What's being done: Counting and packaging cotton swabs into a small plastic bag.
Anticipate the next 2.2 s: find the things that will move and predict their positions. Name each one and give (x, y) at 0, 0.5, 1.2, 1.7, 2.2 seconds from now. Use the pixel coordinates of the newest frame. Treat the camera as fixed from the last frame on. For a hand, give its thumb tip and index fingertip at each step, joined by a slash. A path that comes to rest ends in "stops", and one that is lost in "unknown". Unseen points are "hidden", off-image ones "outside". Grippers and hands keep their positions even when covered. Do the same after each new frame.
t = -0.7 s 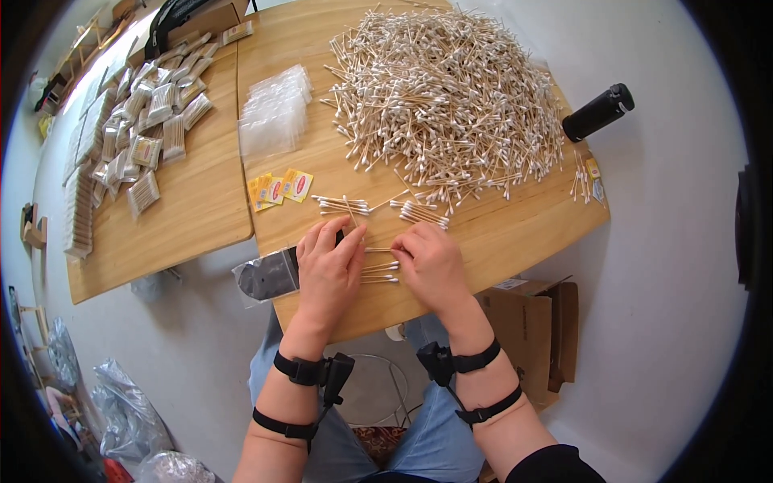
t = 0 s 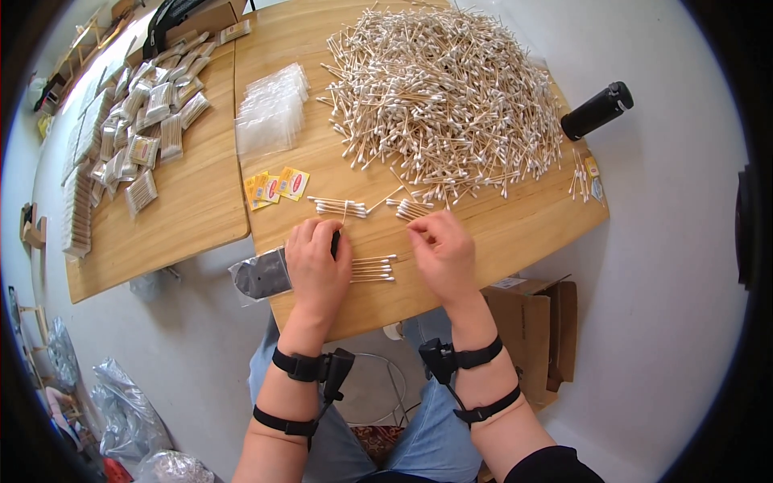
wooden cotton swab: (343, 221) (356, 245) (357, 253) hidden hidden
wooden cotton swab: hidden (343, 227) (349, 230) (357, 253) (364, 256)
wooden cotton swab: hidden (349, 218) (349, 218) (352, 226) (366, 250)
left hand: (343, 237)/(338, 228) (342, 246)/(341, 245) (321, 237)/(328, 225) (335, 250)/(344, 246) (339, 234)/(337, 208)
right hand: (410, 235)/(414, 233) (426, 235)/(433, 231) (368, 241)/(368, 234) (375, 234)/(377, 227) (387, 247)/(386, 240)

